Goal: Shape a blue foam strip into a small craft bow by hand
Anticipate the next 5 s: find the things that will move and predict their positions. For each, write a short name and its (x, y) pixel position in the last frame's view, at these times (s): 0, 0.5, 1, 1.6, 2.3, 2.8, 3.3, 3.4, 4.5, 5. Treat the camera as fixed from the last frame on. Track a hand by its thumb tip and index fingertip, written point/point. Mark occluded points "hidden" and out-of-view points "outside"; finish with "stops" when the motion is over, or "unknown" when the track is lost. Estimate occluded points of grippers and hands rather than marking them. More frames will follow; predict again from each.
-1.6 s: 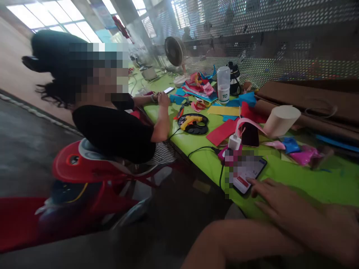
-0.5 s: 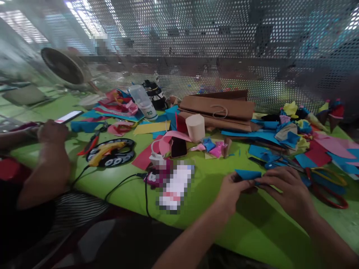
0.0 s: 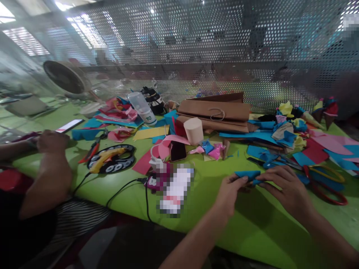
blue foam strip: (247, 176) (248, 177) (246, 177) (246, 177) (247, 179) (242, 177) (249, 179) (251, 181) (254, 217) (254, 216)
left hand: (251, 178)/(251, 178) (263, 187)/(256, 178) (260, 184)/(255, 177) (251, 179)/(250, 177) (262, 188)/(254, 179) (255, 182)/(248, 178) (242, 175)/(246, 177) (247, 176)/(248, 178) (242, 218)/(251, 219) (248, 227)/(248, 220)
right hand: (262, 182)/(258, 180) (261, 182)/(258, 179) (260, 183)/(257, 180) (260, 182)/(256, 180) (260, 184)/(258, 181) (260, 184)/(253, 180) (262, 182)/(257, 178) (263, 184)/(257, 180) (264, 218)/(258, 215) (263, 217)/(257, 215)

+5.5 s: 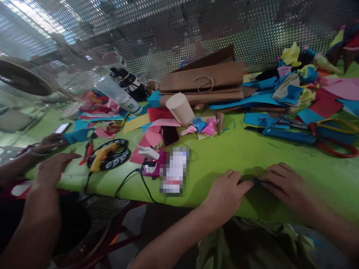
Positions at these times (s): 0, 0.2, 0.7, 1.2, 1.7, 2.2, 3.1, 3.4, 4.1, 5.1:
blue foam strip: (255, 181) (257, 181) (254, 178) (256, 176) (259, 174) (256, 155) (266, 151) (263, 149) (263, 150) (261, 150)
left hand: (244, 190)/(252, 182) (250, 191)/(251, 184) (246, 185)/(248, 183) (247, 185)/(249, 178) (249, 181)/(250, 173) (251, 159)/(248, 160) (261, 148)/(260, 161) (255, 150)/(257, 154) (255, 152)/(257, 155) (253, 155)/(251, 155)
right hand: (263, 182)/(257, 182) (262, 181)/(257, 181) (265, 183)/(257, 180) (264, 179)/(254, 179) (263, 176)/(257, 174) (264, 155)/(257, 153) (274, 148)/(268, 147) (275, 148)/(269, 146) (274, 148)/(267, 147) (266, 150)/(259, 148)

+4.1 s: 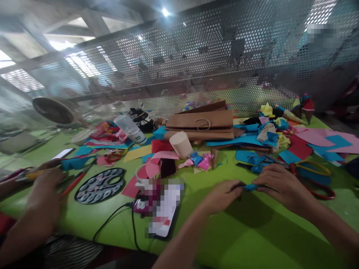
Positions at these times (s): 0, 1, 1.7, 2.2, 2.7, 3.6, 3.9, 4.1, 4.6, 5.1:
right hand: (258, 187)/(253, 185) (253, 188)/(247, 185) (252, 190)/(247, 187) (254, 189)/(247, 185) stops

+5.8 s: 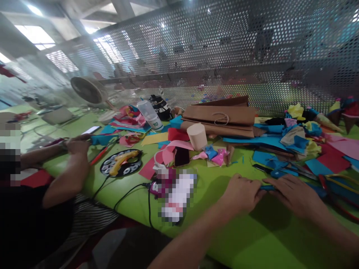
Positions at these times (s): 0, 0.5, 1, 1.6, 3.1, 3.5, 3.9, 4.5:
blue foam strip: (266, 188) (266, 189) (266, 189) (260, 187) (267, 182) (265, 179) stops
left hand: (266, 193)/(257, 191) (266, 194)/(257, 191) (266, 194)/(256, 193) (265, 191)/(258, 186) (275, 200)/(266, 179) stops
right hand: (270, 191)/(265, 183) (271, 191)/(265, 185) (272, 192)/(265, 187) (274, 192)/(262, 176) (272, 192)/(278, 192) (274, 189)/(273, 194) (275, 190)/(274, 192) (276, 188)/(273, 188)

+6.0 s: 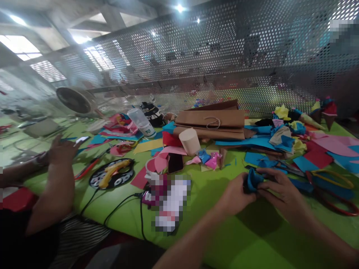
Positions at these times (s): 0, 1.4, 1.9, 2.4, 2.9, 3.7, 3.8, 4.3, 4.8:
blue foam strip: (254, 179) (252, 179) (253, 181) (262, 185) (264, 186) (277, 175) (277, 174) (287, 175) (284, 177)
small brown paper cone: (223, 158) (223, 158) (223, 158) (223, 158) (223, 158) (224, 153) (224, 152) (262, 177) (265, 180)
left hand: (260, 197)/(258, 181) (265, 197)/(259, 177) (261, 199)/(259, 176) (261, 206)/(262, 176) (274, 213)/(262, 165) (228, 157)/(219, 153) (227, 157)/(220, 154) (268, 188)/(263, 173) (267, 188)/(266, 175)
right hand: (261, 191)/(256, 190) (267, 183)/(266, 174) (265, 186)/(262, 184) unknown

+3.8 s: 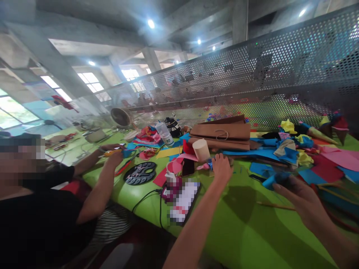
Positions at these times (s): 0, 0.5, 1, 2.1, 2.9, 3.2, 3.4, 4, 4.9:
blue foam strip: (274, 180) (281, 180) (278, 182) (263, 178) (266, 185) (265, 186) (264, 187) (262, 189) (263, 183)
small brown paper cone: (231, 161) (259, 181) (262, 184) (257, 191) (256, 198) (254, 202) (252, 201) (250, 201) (255, 190)
left hand: (233, 165)/(227, 162) (263, 190)/(261, 178) (262, 190)/(264, 181) (260, 184)/(262, 180) (261, 186)/(263, 186) (260, 185)/(264, 189) (257, 182)/(263, 195) (256, 182)/(261, 189) (262, 186)/(265, 183)
right hand: (274, 186)/(271, 180) (281, 189)/(278, 180) (274, 186)/(273, 182) (269, 189)/(269, 186) (265, 197)/(256, 198) (267, 198)/(260, 200) (268, 198)/(260, 200) (268, 200)/(259, 200) (266, 189)/(270, 180)

